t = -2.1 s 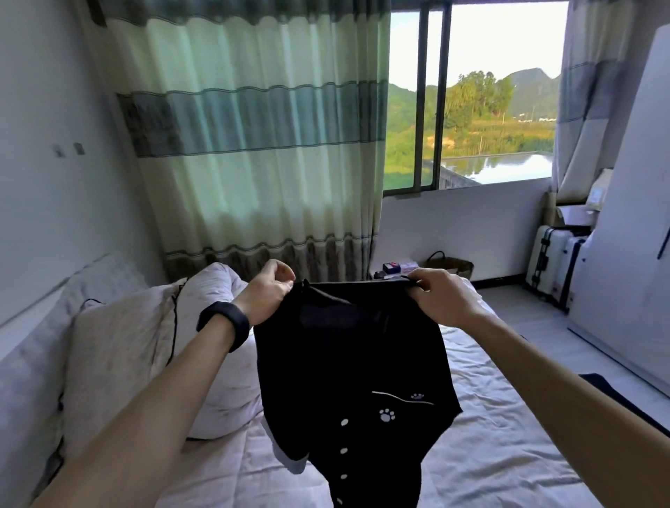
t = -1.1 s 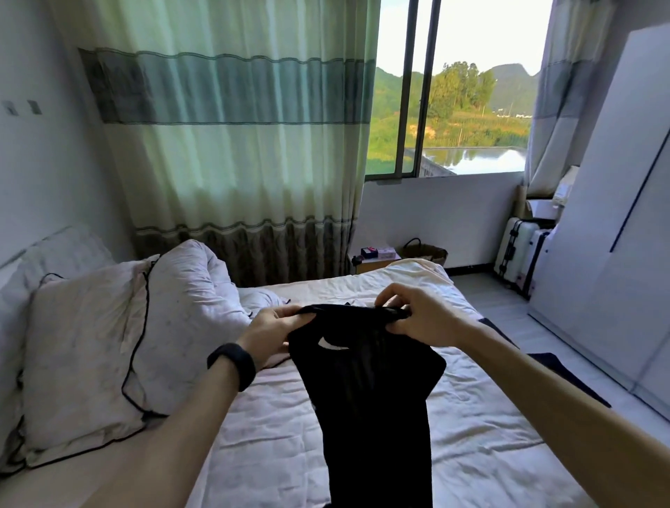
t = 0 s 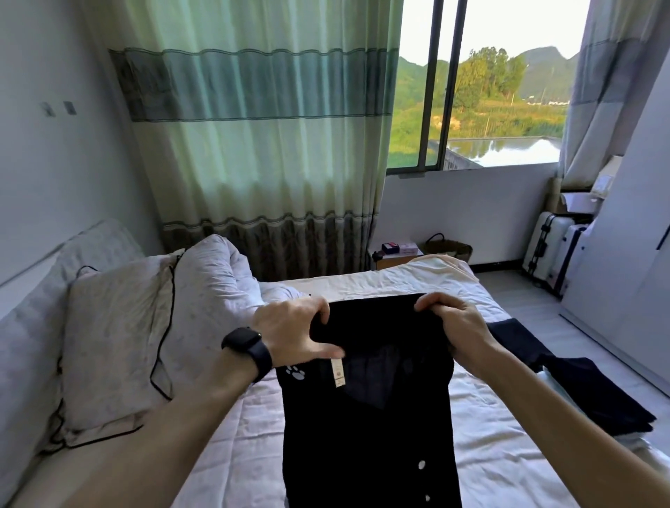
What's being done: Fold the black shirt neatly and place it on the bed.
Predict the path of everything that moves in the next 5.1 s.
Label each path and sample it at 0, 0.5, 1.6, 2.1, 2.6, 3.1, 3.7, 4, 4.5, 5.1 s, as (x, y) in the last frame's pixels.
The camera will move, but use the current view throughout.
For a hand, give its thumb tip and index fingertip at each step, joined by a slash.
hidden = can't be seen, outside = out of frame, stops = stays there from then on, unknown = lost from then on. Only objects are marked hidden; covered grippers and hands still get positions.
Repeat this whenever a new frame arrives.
black button-up shirt with paw prints: (371, 403) (355, 416) (330, 468) (393, 507) outside (345, 413) (340, 443) (346, 464) (355, 474) (355, 493)
left hand: (340, 345)/(318, 321) (292, 335)/(289, 338) (248, 373)/(235, 374) (246, 420)/(239, 413) (281, 404)/(247, 397) (282, 355)/(278, 356) (309, 455)/(298, 436) outside outside outside
right hand: (425, 311)/(414, 306) (438, 326)/(438, 330) (429, 370)/(429, 384) (499, 375)/(499, 385) (472, 363)/(478, 364) (405, 342)/(411, 346) (377, 425)/(384, 408) outside outside outside

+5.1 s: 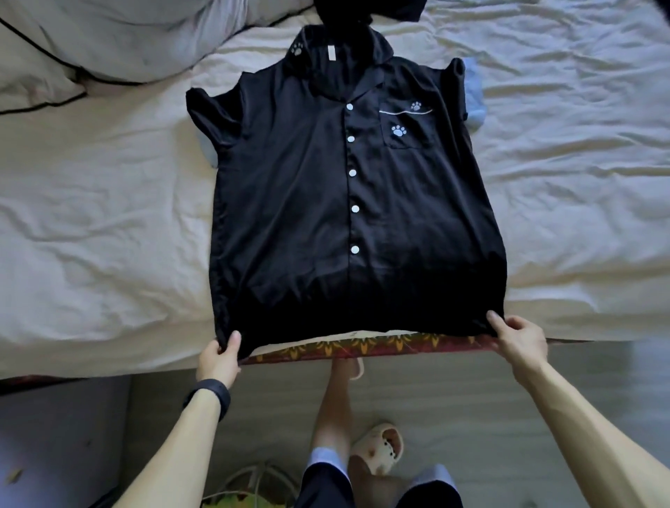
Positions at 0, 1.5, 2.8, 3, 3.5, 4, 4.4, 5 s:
black button-up shirt with paw prints: (351, 199) (347, 209) (382, 149) (398, 149) (423, 148) (432, 141) (369, 196) (374, 186)
left hand: (236, 333)/(230, 342) (369, 232)/(365, 198) (465, 107)/(449, 90) (509, 98)/(490, 83) (521, 72)/(513, 75) (522, 47)/(528, 41) (366, 110)/(376, 102) (437, 84)/(429, 88)
right hand: (486, 311)/(487, 326) (383, 226)/(393, 197) (531, 111)/(532, 125) (534, 123)/(528, 158) (547, 127)/(543, 135) (529, 119)/(538, 117) (443, 162)/(450, 161) (448, 149)/(443, 161)

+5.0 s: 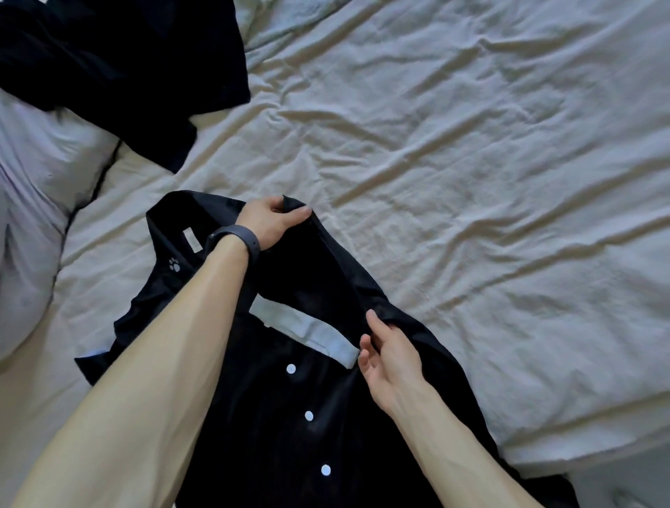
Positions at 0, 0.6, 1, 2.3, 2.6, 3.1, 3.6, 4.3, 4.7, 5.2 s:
black button-up shirt with paw prints: (298, 382) (300, 377) (294, 380) (274, 376) (274, 376) (234, 365) (225, 378) (212, 396) (244, 385) (276, 385)
left hand: (311, 209)/(304, 216) (323, 199)/(310, 186) (329, 282)/(305, 260) (330, 310)/(293, 279) (202, 376)/(155, 359) (136, 409)/(133, 409) (123, 423)/(116, 431) (102, 439)/(103, 442) (202, 476)/(195, 464) (182, 435)/(184, 421)
right hand: (360, 315)/(362, 324) (383, 297)/(386, 302) (366, 337)/(385, 330) (322, 268)/(313, 233) (202, 344)/(191, 298) (98, 387)/(88, 340) (83, 387)/(77, 362) (75, 390)/(67, 391) (194, 376)/(175, 383) (168, 329)/(187, 316)

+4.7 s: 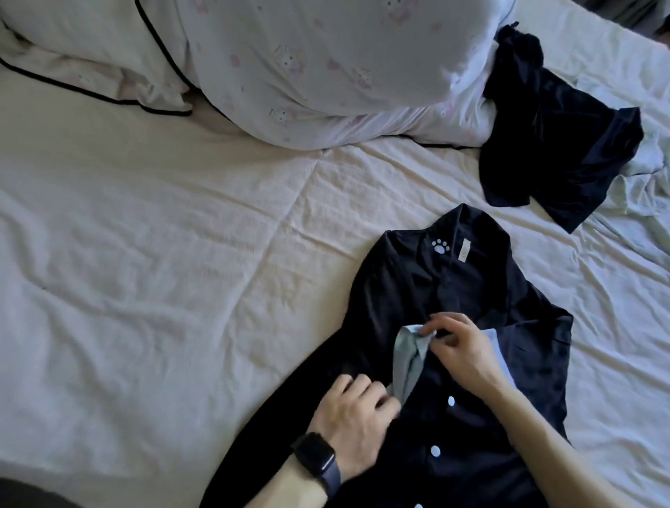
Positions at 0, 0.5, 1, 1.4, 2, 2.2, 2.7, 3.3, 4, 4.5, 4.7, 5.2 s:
black button-up shirt with paw prints: (424, 382) (436, 405) (429, 397) (431, 391) (435, 392) (437, 393) (429, 397) (422, 413) (422, 451) (415, 434) (423, 468) outside
left hand: (385, 427)/(391, 412) (324, 359)/(325, 347) (328, 344)/(314, 332) (318, 333)/(314, 334) (355, 246)/(338, 245) (346, 235)/(337, 238) (379, 361)/(381, 315) (292, 468)/(245, 440) (235, 470)/(220, 475) outside outside outside
right hand: (434, 345)/(418, 334) (400, 279)/(412, 285) (379, 243)/(386, 239) (360, 245)/(366, 246) (391, 322)/(409, 304) (367, 359)/(387, 327) (482, 366)/(498, 341) outside outside outside outside outside

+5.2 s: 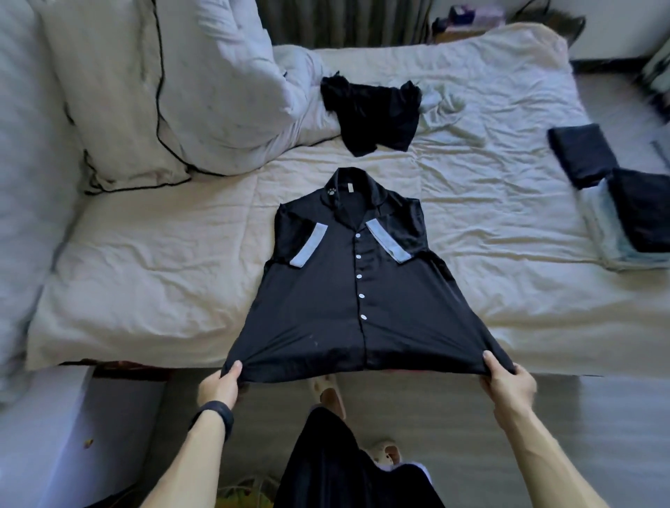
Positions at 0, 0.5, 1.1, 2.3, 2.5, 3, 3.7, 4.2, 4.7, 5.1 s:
black button-up shirt with paw prints: (358, 288) (358, 316) (353, 248) (355, 241) (354, 245) (354, 247) (352, 237) stops
left hand: (236, 360)/(237, 374) (221, 385)/(221, 401) (254, 243)/(254, 249) (333, 197)/(328, 204) (328, 202)/(322, 209) (279, 211)/(273, 216) (269, 195)/(265, 198) (344, 239)/(338, 223) (305, 264)/(296, 250) (309, 268)/(301, 255)
right hand: (484, 353)/(487, 362) (493, 393)/(497, 422) (466, 257)/(464, 266) (382, 196)/(385, 207) (388, 202)/(393, 212) (434, 220)/(438, 226) (433, 199)/(436, 204) (366, 231)/(373, 217) (371, 254)/(382, 238) (398, 265)/(409, 255)

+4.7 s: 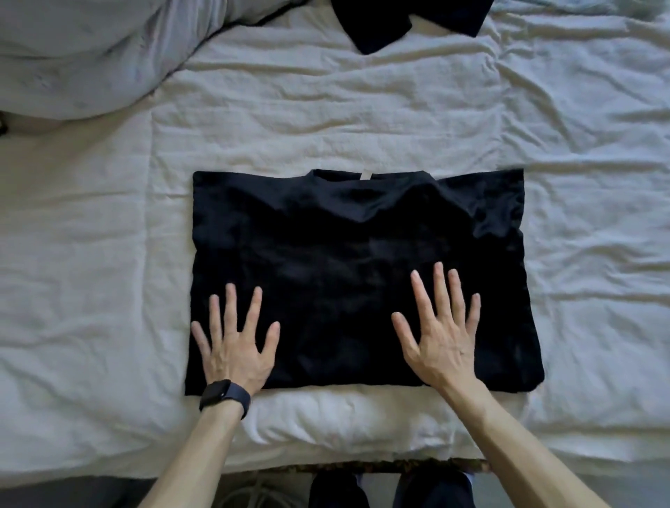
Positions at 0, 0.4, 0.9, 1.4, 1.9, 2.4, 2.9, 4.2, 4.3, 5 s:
black button-up shirt with paw prints: (361, 281) (361, 281) (361, 281) (361, 281) (361, 281) (380, 286) (453, 298) (298, 296) (281, 289) (233, 289)
left hand: (272, 329)/(252, 294) (280, 338)/(264, 304) (309, 208)/(299, 181) (336, 270)/(325, 228) (387, 325)/(370, 273) (513, 395)/(523, 360) (516, 338)/(499, 330) (237, 375)/(243, 353) (198, 379)/(203, 360) (174, 375)/(183, 375)
right hand: (399, 317)/(420, 277) (451, 337)/(469, 303) (439, 196)/(447, 175) (407, 257)/(426, 218) (460, 279)/(474, 239) (576, 334)/(590, 296) (571, 280)/(557, 278) (318, 221)/(319, 178) (262, 233)/(260, 193) (179, 231)/(192, 213)

